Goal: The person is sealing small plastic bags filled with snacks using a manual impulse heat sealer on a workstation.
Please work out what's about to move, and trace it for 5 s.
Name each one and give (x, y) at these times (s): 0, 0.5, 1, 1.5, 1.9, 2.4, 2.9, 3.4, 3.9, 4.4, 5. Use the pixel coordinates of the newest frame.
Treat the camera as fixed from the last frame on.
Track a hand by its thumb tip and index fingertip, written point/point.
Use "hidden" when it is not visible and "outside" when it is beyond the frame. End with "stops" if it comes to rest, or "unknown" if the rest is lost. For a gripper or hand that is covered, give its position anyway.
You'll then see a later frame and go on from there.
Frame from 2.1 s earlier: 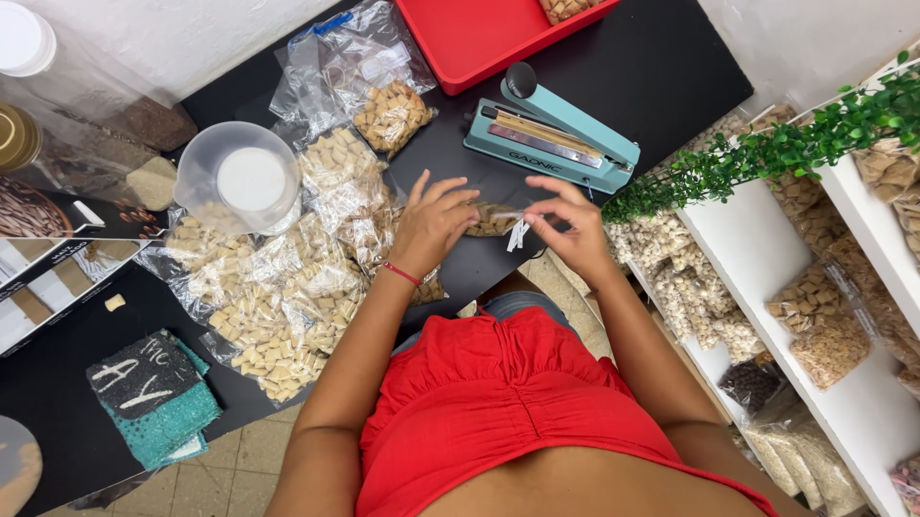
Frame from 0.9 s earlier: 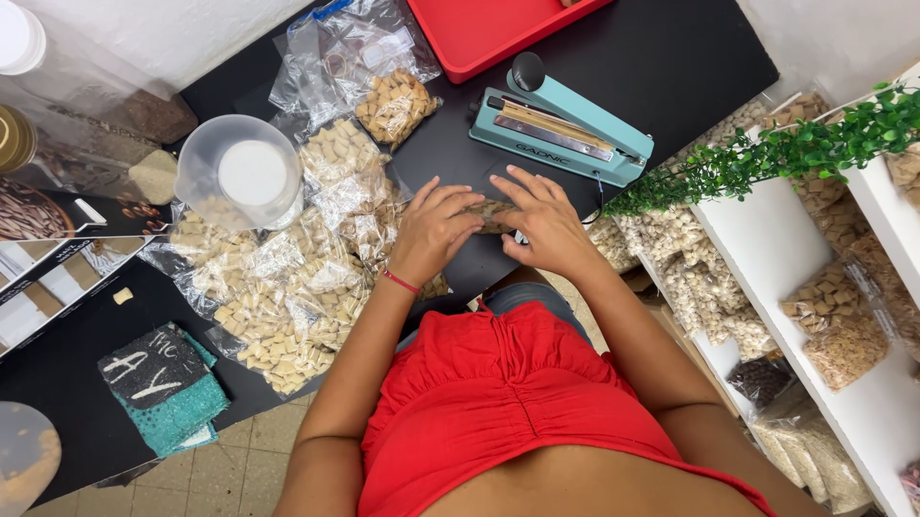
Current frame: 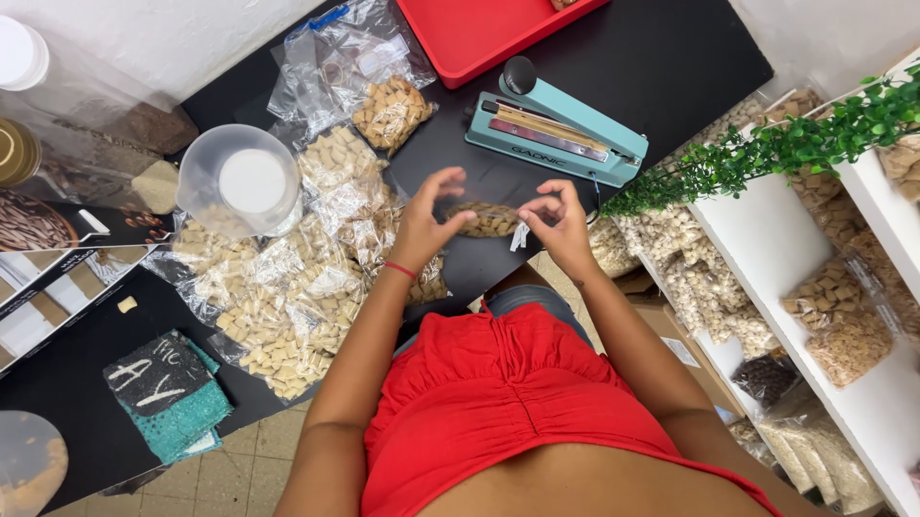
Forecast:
small clear bag of brown snacks: (486, 220) (485, 218) (485, 219) (486, 220) (488, 212) (526, 227) (524, 176) (535, 176) (546, 181) (547, 171) (546, 171)
white paper label strip: hidden hidden hidden hidden hidden (526, 195) (544, 147) (553, 145) (561, 150) (564, 140) (564, 142)
left hand: (471, 216)/(463, 177) (450, 200)/(455, 199) (450, 208)/(452, 188) (447, 208)/(444, 208) (415, 206)/(418, 208) (507, 222)/(510, 211) (533, 141)/(527, 160) (550, 124)/(543, 153) (560, 140)/(555, 165) (563, 120)/(556, 152) (556, 118)/(555, 154)
right hand: (521, 215)/(540, 191) (526, 204)/(528, 199) (529, 211)/(528, 196) (531, 207)/(531, 202) (521, 222)/(525, 219) (563, 162)/(569, 168) (579, 147)/(578, 153) (583, 154)/(584, 162) (594, 147)/(593, 155) (589, 151)/(591, 159) (607, 160)/(599, 176)

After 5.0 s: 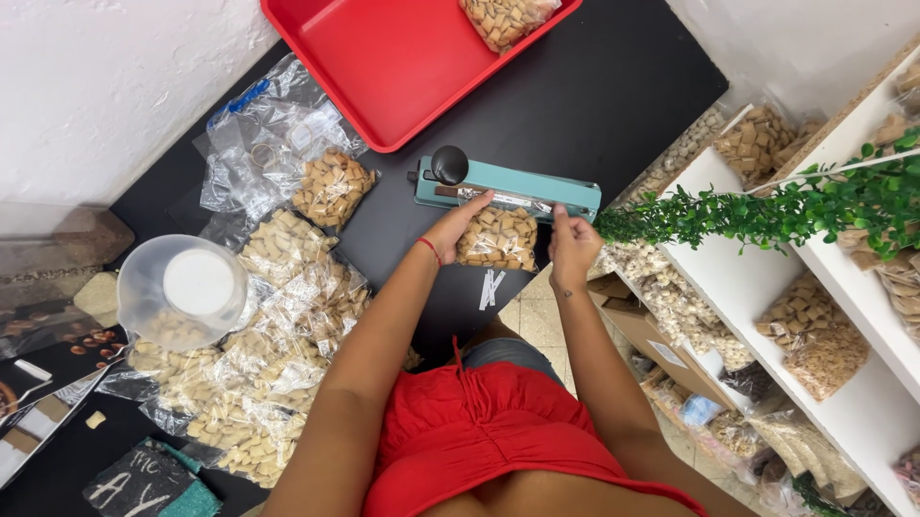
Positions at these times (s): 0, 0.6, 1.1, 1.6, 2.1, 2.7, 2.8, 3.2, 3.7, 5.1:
teal impulse heat sealer: (507, 188) (507, 188) (490, 196) (495, 200) (491, 203) (478, 200) (477, 199) (474, 196) (475, 196) (502, 185)
left hand: (498, 190)/(505, 217) (491, 190)/(501, 213) (491, 195)/(500, 209) (496, 196)/(496, 210) (500, 216)/(499, 220) (488, 224)/(495, 214) (487, 223)/(494, 214) (486, 224)/(495, 216) (491, 227)/(500, 215) (499, 226)/(502, 217)
right hand: (562, 209)/(556, 226) (450, 175)/(445, 153) (400, 180)/(406, 174) (400, 168)/(403, 172) (400, 168)/(407, 177) (406, 167)/(406, 172) (405, 166)/(406, 172) (404, 165)/(408, 171) (406, 167)/(411, 171) (533, 179)/(530, 170)

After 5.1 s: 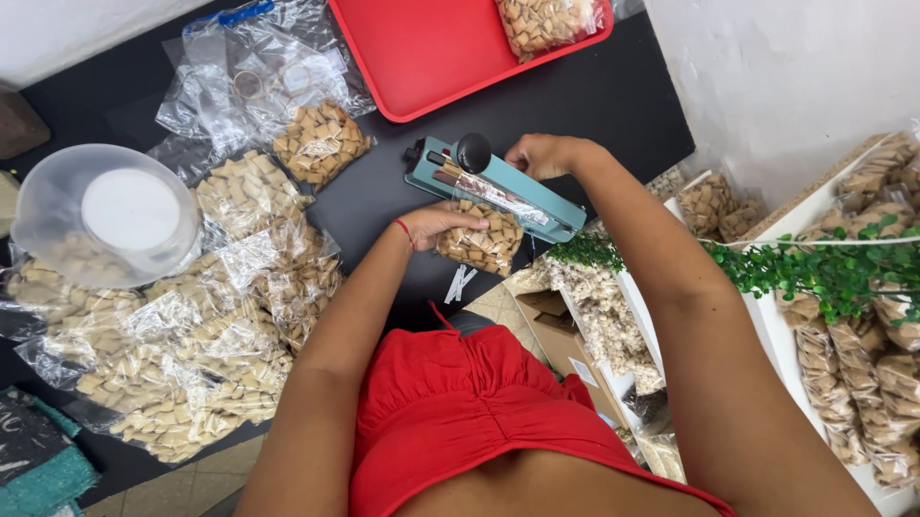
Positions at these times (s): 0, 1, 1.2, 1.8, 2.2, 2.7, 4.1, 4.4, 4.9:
small clear bag of brown snacks: (483, 234) (485, 233) (484, 232) (485, 232) (486, 232) (486, 233) outside outside (501, 37)
left hand: (487, 225)/(487, 217) (492, 225)/(490, 215) (493, 224)/(489, 214) (495, 224)/(493, 213) (496, 224)/(493, 215) (495, 229)/(492, 218) (352, 177)/(353, 163) (306, 157)/(296, 145) (262, 92)/(249, 83)
right hand: (521, 188)/(520, 179) (476, 171)/(479, 165) (484, 175)/(489, 169) (484, 177)/(488, 169) (502, 185)/(503, 178) (521, 175)/(524, 174) outside outside (561, 51)/(572, 31)

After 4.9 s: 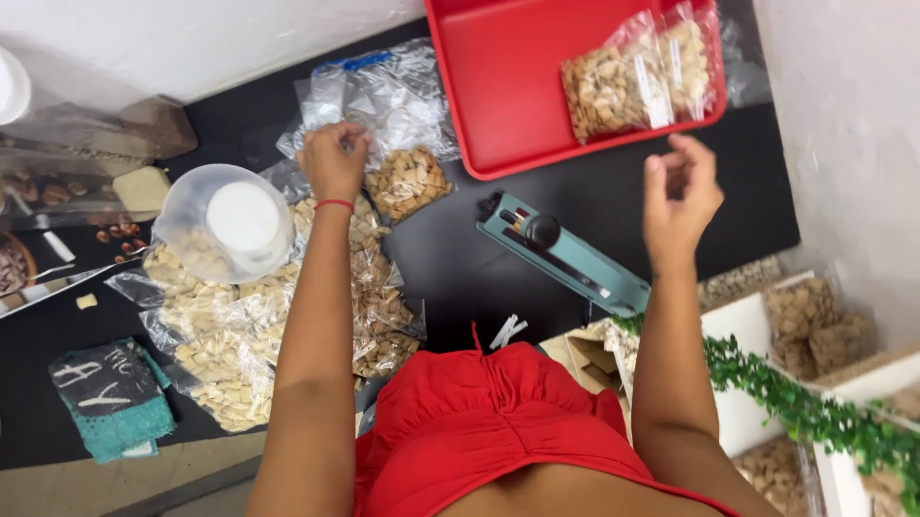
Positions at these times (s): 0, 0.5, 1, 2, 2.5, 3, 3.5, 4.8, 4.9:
small clear bag of brown snacks: (405, 180) (433, 214) (485, 311) (482, 323) (484, 325) (488, 322) (492, 328) (483, 322) (480, 320)
white paper label strip: hidden hidden (531, 333) (534, 347) (552, 353) (559, 377) (535, 364) (470, 351) (468, 347)
left hand: (369, 138)/(360, 129) (427, 229)/(428, 227) (476, 319)/(480, 315) (471, 347)/(475, 343) (470, 347)/(473, 343) (467, 345)/(471, 345) (485, 358)/(479, 360) (466, 360)/(465, 358) (465, 363)/(466, 360)
right hand: (657, 156)/(672, 140) (557, 328)/(559, 325) (550, 332)/(556, 338) (545, 352)/(546, 346) (553, 363)/(554, 357) (564, 370)/(583, 351) (543, 376)/(547, 371) (495, 361)/(486, 351) (488, 354)/(480, 347)

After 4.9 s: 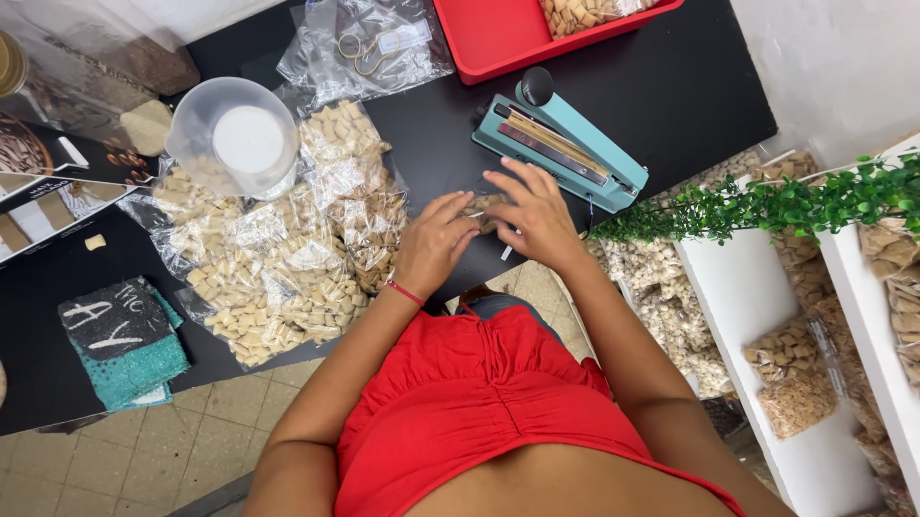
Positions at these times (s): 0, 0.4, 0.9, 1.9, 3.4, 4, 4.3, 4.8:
small clear bag of brown snacks: (484, 213) (480, 217) (469, 220) (471, 216) (480, 215) (518, 248) (530, 209) (539, 184)
white paper label strip: (476, 214) hidden hidden hidden hidden (511, 224) (541, 173) (556, 154)
left hand: (475, 231)/(475, 228) (472, 234)/(470, 225) (455, 220)/(457, 218) (429, 203)/(440, 198) (433, 217)/(431, 215) (510, 255)/(525, 224) (529, 188)/(529, 193) (556, 145)/(548, 162)
right hand: (496, 220)/(487, 211) (487, 220)/(480, 215) (486, 211)/(485, 215) (506, 200)/(504, 195) (517, 212)/(517, 208) (563, 207)/(565, 208) (582, 177)/(582, 179) (591, 174)/(590, 176)

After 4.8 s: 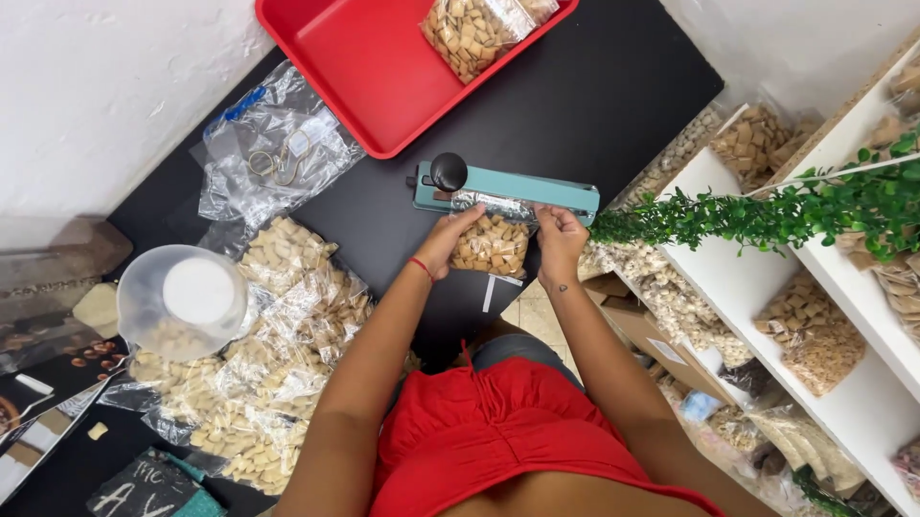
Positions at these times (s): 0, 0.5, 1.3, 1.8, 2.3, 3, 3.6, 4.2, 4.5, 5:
teal impulse heat sealer: (506, 192) (506, 192) (506, 192) (490, 198) (493, 202) (483, 204) (477, 199) (476, 198) (474, 193) (497, 191)
left hand: (490, 207)/(492, 215) (492, 198)/(492, 216) (481, 198)/(480, 212) (485, 203)/(486, 216) (491, 206)/(494, 220) (489, 222)/(492, 216) (491, 225)/(494, 217) (497, 221)/(495, 216) (496, 224)/(494, 216) (493, 230)/(491, 224)
right hand: (540, 206)/(540, 209) (539, 204)/(539, 210) (553, 169)/(544, 162) (408, 184)/(411, 170) (399, 163)/(399, 173) (399, 163)/(402, 172) (400, 162)/(406, 171) (401, 161)/(406, 169) (396, 162)/(401, 170) (515, 178)/(523, 171)

